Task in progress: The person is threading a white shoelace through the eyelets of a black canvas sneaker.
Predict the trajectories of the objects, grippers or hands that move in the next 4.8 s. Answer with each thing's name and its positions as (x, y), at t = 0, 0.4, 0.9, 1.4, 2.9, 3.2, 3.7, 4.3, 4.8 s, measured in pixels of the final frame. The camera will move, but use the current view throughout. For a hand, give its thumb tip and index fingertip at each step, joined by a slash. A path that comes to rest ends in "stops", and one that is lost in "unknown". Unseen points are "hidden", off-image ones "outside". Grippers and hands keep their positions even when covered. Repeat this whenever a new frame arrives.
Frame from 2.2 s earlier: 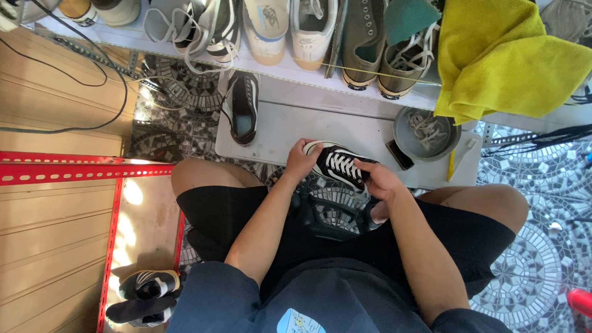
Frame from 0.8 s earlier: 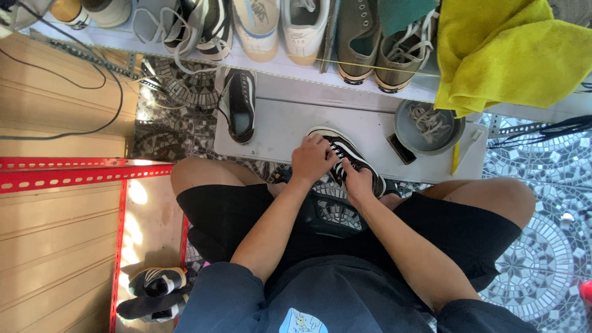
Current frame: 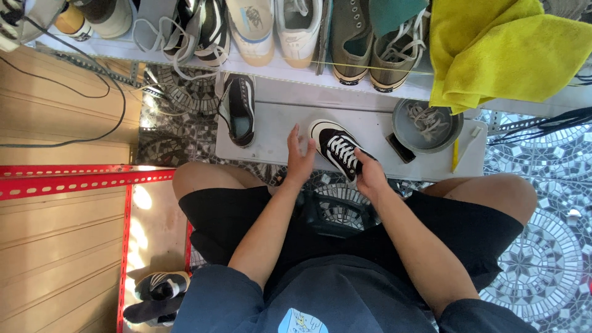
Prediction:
black canvas sneaker with white toe cap: (341, 151) (332, 152) (334, 152) (337, 150) (339, 157) (343, 145) (348, 137) (352, 134) (353, 140)
white shoelace: (343, 152) (334, 152) (336, 154) (339, 151) (336, 157) (344, 144) (349, 143) (352, 140) (353, 146)
left hand: (313, 138)/(299, 124) (306, 133)/(310, 136) (321, 142)/(314, 137) (329, 148)/(318, 135) (325, 143)/(310, 150) (312, 136)/(315, 149) (348, 167)/(339, 172) (344, 181)/(345, 179) (357, 193)/(356, 192)
right hand: (352, 146)/(347, 151) (350, 144)/(348, 158) (347, 140)/(352, 158) (352, 142)/(349, 150) (340, 144)/(351, 154) (356, 140)/(356, 145) (369, 147)/(353, 147) (367, 140)/(354, 149) (353, 167)/(351, 177)

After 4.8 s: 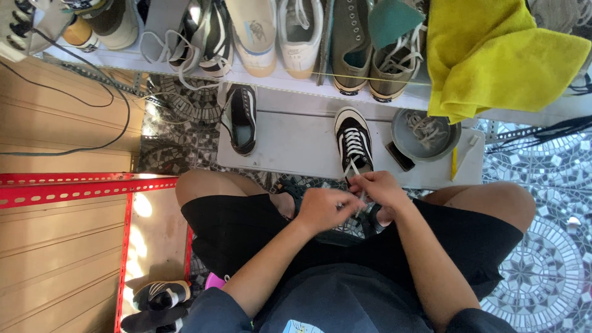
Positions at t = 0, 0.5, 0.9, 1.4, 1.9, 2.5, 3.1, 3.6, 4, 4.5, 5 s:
white shoelace: (353, 154) (354, 155) (356, 153) (355, 153) (352, 150) (350, 149) (350, 150) (343, 148) (344, 151) (335, 155) (344, 156)
left hand: (358, 200)/(357, 199) (351, 192)/(349, 183) (340, 194)/(337, 187) (344, 171)/(348, 180) (346, 177)/(347, 183) (331, 167)/(337, 175) (350, 189)/(352, 192) (340, 177)/(332, 182) (336, 160)/(336, 156) stops
right hand: (354, 175)/(352, 184) (393, 177)/(387, 184) (405, 165)/(399, 170) (374, 183)/(368, 185) (358, 179)/(358, 182) (359, 162)/(357, 159) (364, 155)/(367, 149) (358, 144)/(360, 140) (348, 142)/(343, 138) (334, 147)/(331, 141) (343, 147)/(345, 145)

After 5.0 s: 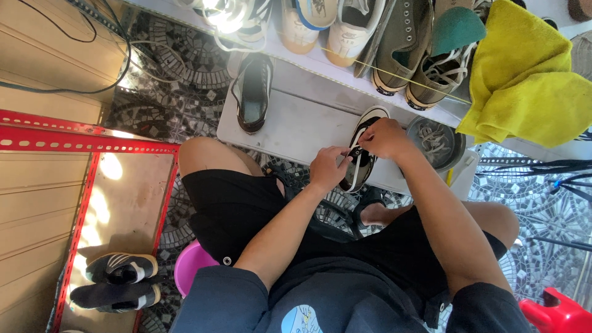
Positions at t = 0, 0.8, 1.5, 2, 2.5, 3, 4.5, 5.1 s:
black canvas sneaker with white toe cap: (362, 152) (365, 153) (367, 146) (368, 143) (369, 143) (369, 144) (374, 150) (374, 149)
white shoelace: (358, 153) (357, 157) (365, 142) (367, 142) (368, 141) (369, 141) (370, 149) (375, 148)
left hand: (350, 156)/(350, 151) (359, 148)/(356, 146) (357, 148)/(351, 148) (359, 149)/(354, 150) (357, 150)/(351, 152) (355, 146)/(352, 143) (364, 151)/(360, 149) (364, 150)/(363, 144)
right hand: (359, 144)/(360, 142) (353, 149)/(356, 140) (361, 163)/(359, 163) (361, 158)/(359, 154) (362, 156)/(361, 153) (359, 161)/(358, 159) (369, 181)/(368, 181) (372, 164)/(368, 160)

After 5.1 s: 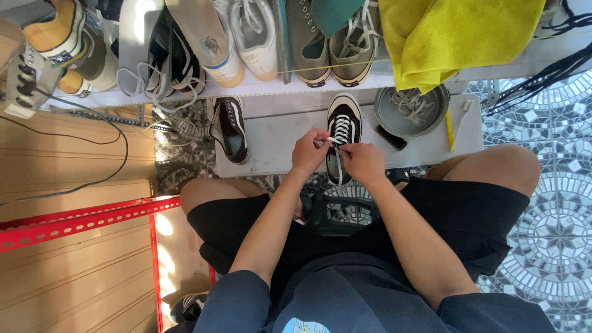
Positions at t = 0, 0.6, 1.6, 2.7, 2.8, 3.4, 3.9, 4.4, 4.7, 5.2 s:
left hand: (329, 143)/(328, 137) (328, 144)/(327, 139) (326, 147)/(325, 143) (327, 154)/(328, 138) (329, 153)/(328, 135) (325, 152)/(327, 132) (328, 156)/(320, 136) (320, 153)/(322, 148) (331, 161)/(333, 169) (334, 163)/(337, 172)
right hand: (344, 152)/(342, 149) (337, 153)/(339, 149) (340, 157)/(342, 161) (355, 175)/(360, 177) (355, 175)/(358, 178) (355, 152)/(359, 135) (353, 155)/(358, 147) (344, 158)/(347, 158) (347, 158)/(351, 160) (346, 157)/(352, 167)

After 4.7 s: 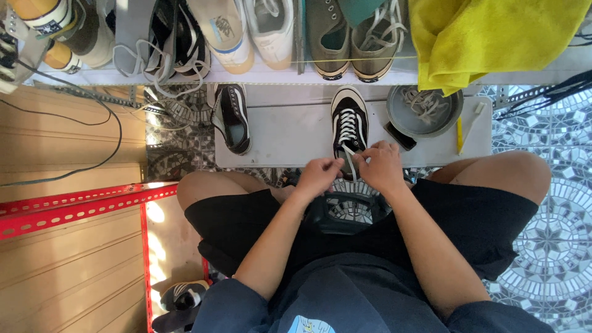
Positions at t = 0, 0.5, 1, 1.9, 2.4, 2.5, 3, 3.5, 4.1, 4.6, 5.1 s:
left hand: (342, 160)/(342, 168) (344, 162)/(346, 171) (342, 181)/(345, 186) (342, 172)/(347, 184) (358, 154)/(355, 155) (357, 152)/(354, 153) (354, 151)/(355, 149) (352, 151)/(356, 148) (355, 145)/(358, 145) (353, 151)/(356, 153) (349, 154)/(346, 153)
right hand: (357, 157)/(360, 159) (356, 156)/(360, 167) (365, 154)/(366, 164) (391, 143)/(387, 143) (382, 140)/(381, 140) (381, 138)/(381, 137) (358, 140)/(362, 140) (356, 140)/(360, 138) (354, 137)/(355, 142) (365, 129)/(369, 127) (364, 133)/(365, 130)

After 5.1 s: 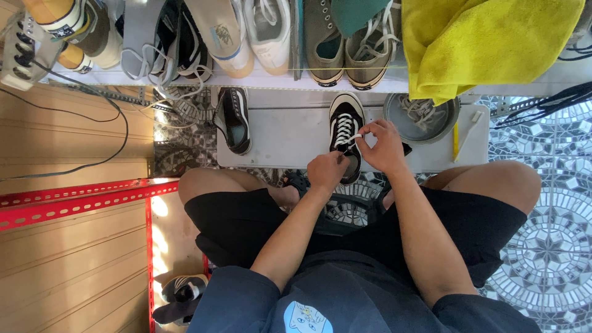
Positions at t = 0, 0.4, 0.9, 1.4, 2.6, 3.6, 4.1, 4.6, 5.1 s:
black canvas sneaker with white toe cap: (346, 137) (347, 135) (346, 136) (346, 136) (346, 138) (326, 139) (315, 157) stops
white shoelace: (347, 134) (347, 133) (347, 134) (345, 137) (347, 135) (336, 134) (334, 135) (333, 143) (331, 144)
left hand: (345, 158)/(343, 156) (351, 153)/(348, 147) (348, 153)/(345, 149) (337, 160)/(335, 160) (335, 157)/(324, 146) (332, 162)/(326, 172) (338, 153)/(337, 160) (333, 148)/(334, 157) (327, 149)/(330, 140)
right hand: (360, 137)/(361, 135) (359, 136)/(359, 134) (360, 139)/(360, 136) (356, 142)/(356, 139) (351, 155)/(362, 138) (344, 155)/(352, 156) (347, 153)/(348, 154) (341, 148)/(341, 161) (345, 150)/(338, 144)

